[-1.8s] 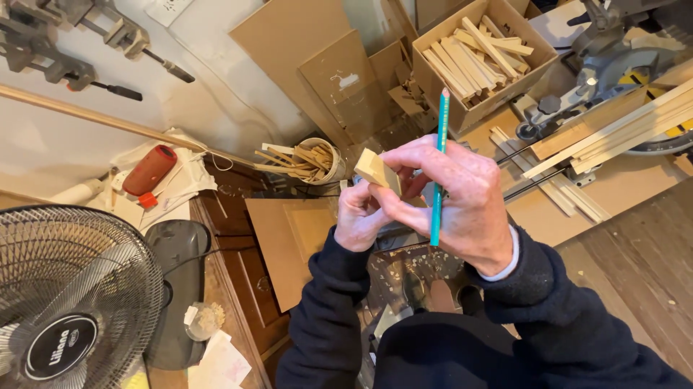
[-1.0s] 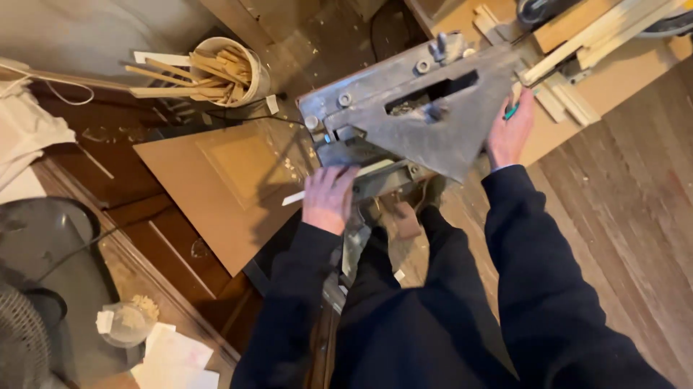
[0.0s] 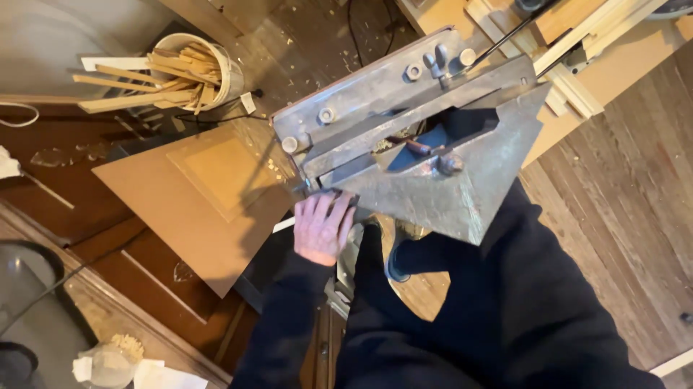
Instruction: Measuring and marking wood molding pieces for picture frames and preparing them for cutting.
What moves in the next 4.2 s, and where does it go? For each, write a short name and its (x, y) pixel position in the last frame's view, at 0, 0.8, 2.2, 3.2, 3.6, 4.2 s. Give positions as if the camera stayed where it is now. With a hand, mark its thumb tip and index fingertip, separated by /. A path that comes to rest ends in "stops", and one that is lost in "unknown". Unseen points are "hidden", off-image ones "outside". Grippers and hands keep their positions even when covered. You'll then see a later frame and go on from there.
teal carpenter pencil: hidden (508, 118) (508, 116) (504, 122) (499, 122) outside
short mitered wood molding piece: hidden hidden hidden hidden (494, 108) outside
short mitered wood molding piece: (314, 214) (332, 202) (331, 203) (330, 205) (334, 203) (328, 273)
left hand: (353, 210)/(350, 194) (367, 197)/(365, 182) (364, 201)/(362, 194) (360, 203)/(363, 187) (361, 203)/(360, 186) (322, 296)/(321, 275)
right hand: (508, 86)/(502, 83) (491, 105)/(498, 95) (481, 105)/(487, 95) (494, 109)/(511, 95) (488, 105)/(500, 101) outside

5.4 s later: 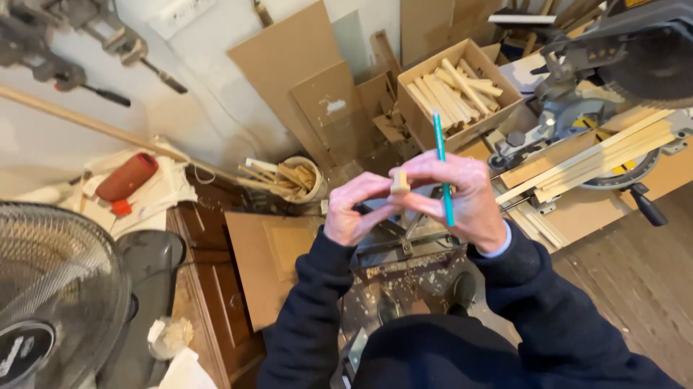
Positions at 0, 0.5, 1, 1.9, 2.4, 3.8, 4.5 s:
teal carpenter pencil: (444, 170) (487, 148) outside (657, 231) outside (601, 339) (587, 362)
short mitered wood molding piece: (401, 184) (456, 189) (653, 253) (636, 252) outside (565, 273) (502, 287)
short mitered wood molding piece: (394, 199) (448, 216) (581, 86) (530, 233) stops
long wood molding strip: (585, 158) (585, 158) (585, 158) (569, 153) (690, 174) (483, 311) (505, 312)
left hand: (398, 209)/(393, 185) (449, 221)/(442, 198) (481, 128)/(476, 124) (513, 195)/(506, 172) (559, 208)/(557, 199) (454, 242)/(470, 237) (474, 233)/(490, 239)
right hand: (401, 194)/(401, 171) (459, 202)/(450, 177) (689, 234)/(675, 234) (630, 229)/(627, 225) (668, 219)/(682, 200) (560, 322)/(568, 307) (529, 336)/(558, 353)

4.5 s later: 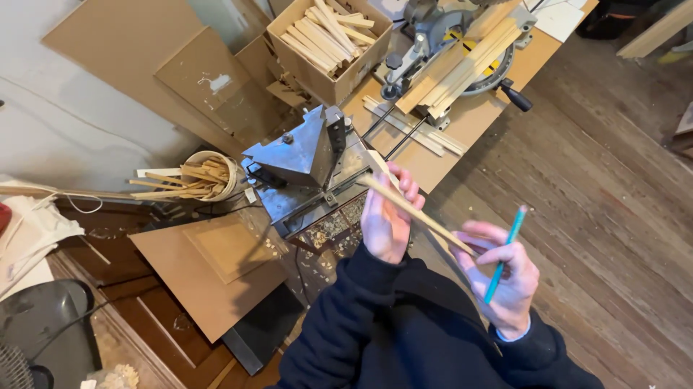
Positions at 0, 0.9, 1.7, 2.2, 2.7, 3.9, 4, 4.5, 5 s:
teal carpenter pencil: (505, 255) (501, 274) (499, 286) (501, 293) (504, 300) (505, 301) (506, 301) (503, 302) (536, 311)
short mitered wood molding piece: (420, 216) (415, 231) (419, 252) (421, 268) (421, 278) (420, 283) (419, 282) (415, 288) (404, 279)
long wood molding strip: (431, 240) (453, 263) (418, 270) (417, 281) (421, 285) (431, 281) (430, 281) (428, 284) (444, 275)
left hand: (379, 173)/(395, 174) (375, 212)/(398, 216) (374, 254)/(405, 245) (373, 271)/(405, 259) (370, 279)/(409, 270) (366, 285)/(411, 274) (367, 284)/(411, 276) (380, 330)/(410, 276) (421, 301)/(417, 257)
right hand: (455, 252)/(481, 257) (446, 258)/(468, 258) (447, 267)/(465, 266) (444, 278)/(469, 277) (444, 286)/(470, 280) (444, 288)/(471, 281) (446, 288)/(471, 281) (443, 290)/(468, 283) (457, 328)/(488, 301)

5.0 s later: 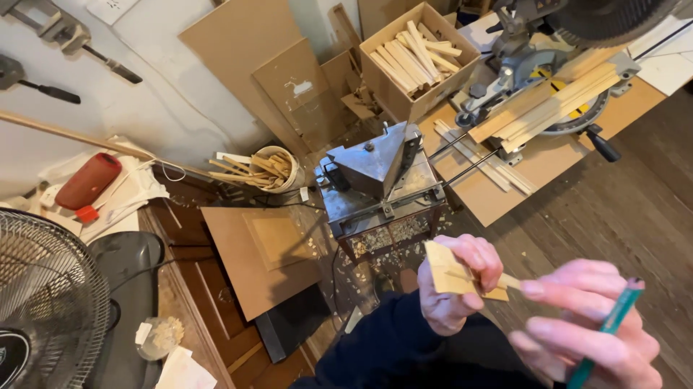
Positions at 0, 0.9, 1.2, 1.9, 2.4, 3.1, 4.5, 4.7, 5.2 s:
teal carpenter pencil: (604, 335) (593, 302) (557, 247) (554, 264) (545, 251) (549, 237) (571, 277) (574, 275) (661, 257)
short mitered wood molding piece: (460, 281) (458, 266) (395, 213) (389, 241) (379, 242) (377, 228) (357, 217) (359, 216) (459, 172)
long wood molding strip: (509, 281) (498, 267) (528, 240) (523, 239) (519, 241) (511, 225) (499, 210) (501, 211) (559, 223)
left hand: (476, 305)/(476, 263) (469, 284)/(469, 247) (353, 197)/(375, 175) (311, 241)/(348, 216) (298, 245)/(338, 217) (460, 252)/(446, 201) (451, 229)/(437, 185) (454, 229)/(440, 185) (510, 201)/(504, 179)
right hand: (511, 339)/(550, 316) (493, 305)/(525, 284) (488, 264)/(520, 221) (496, 256)/(510, 233) (490, 284)/(498, 236) (493, 266)/(498, 224) (530, 252)/(521, 229) (530, 247)/(518, 227) (624, 261)/(622, 230)

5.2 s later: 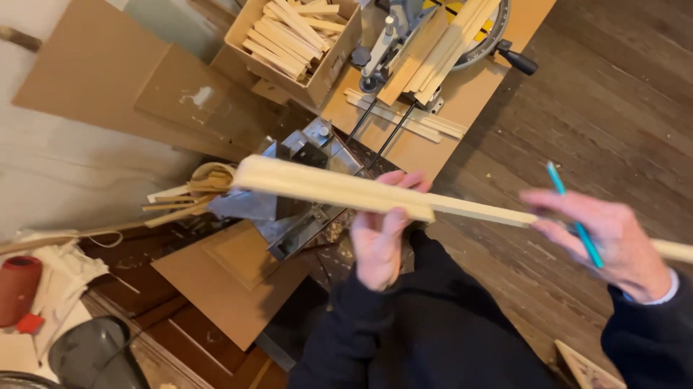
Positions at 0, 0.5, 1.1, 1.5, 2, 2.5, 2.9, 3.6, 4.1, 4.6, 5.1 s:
teal carpenter pencil: (575, 216) (555, 165) (544, 139) (408, 190) (376, 165) (378, 177) (380, 188) (350, 170) (411, 97) (391, 132) (374, 159)
short mitered wood molding piece: (336, 196) (393, 135) (359, 108) stops
long wood molding strip: (466, 209) (493, 149) (454, 142) (377, 211) (326, 181) (331, 184) (327, 187) (327, 187) (421, 88) hidden hidden
short cut length of wood molding: hidden hidden hidden hidden hidden hidden hidden hidden (254, 248) (256, 245) (263, 234)
left hand: (401, 208)/(399, 175) (410, 150)/(404, 147) (454, 175)/(443, 172) (308, 281)/(308, 261) (280, 234)/(274, 224) (288, 227)/(278, 224) (286, 229)/(278, 224) (295, 230)/(287, 226) (293, 232)/(286, 227) (295, 235)/(286, 228) (287, 221)/(279, 217)
right hand: (542, 227)/(534, 194) (533, 164)/(524, 163) (521, 148)/(512, 139) (402, 208)/(392, 202) (366, 168)/(354, 154) (372, 174)/(373, 165) (369, 170)/(358, 160) (340, 186)/(341, 177) (410, 109)/(408, 110) unknown

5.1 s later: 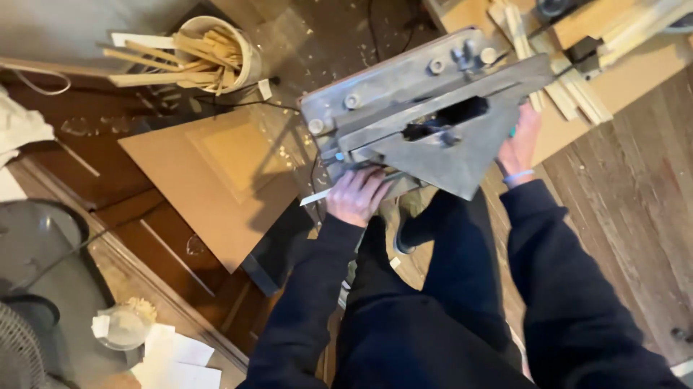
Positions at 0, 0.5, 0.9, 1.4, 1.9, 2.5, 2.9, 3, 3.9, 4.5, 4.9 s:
right hand: (503, 112)/(506, 102) (514, 112)/(517, 104) (514, 104)/(510, 106) (500, 100)/(500, 104) (506, 103)/(501, 103) (503, 96)/(497, 103) (501, 107)/(505, 100) (498, 109)/(505, 101) (502, 95)/(496, 104) (511, 100)/(503, 101) (501, 105)/(500, 106)

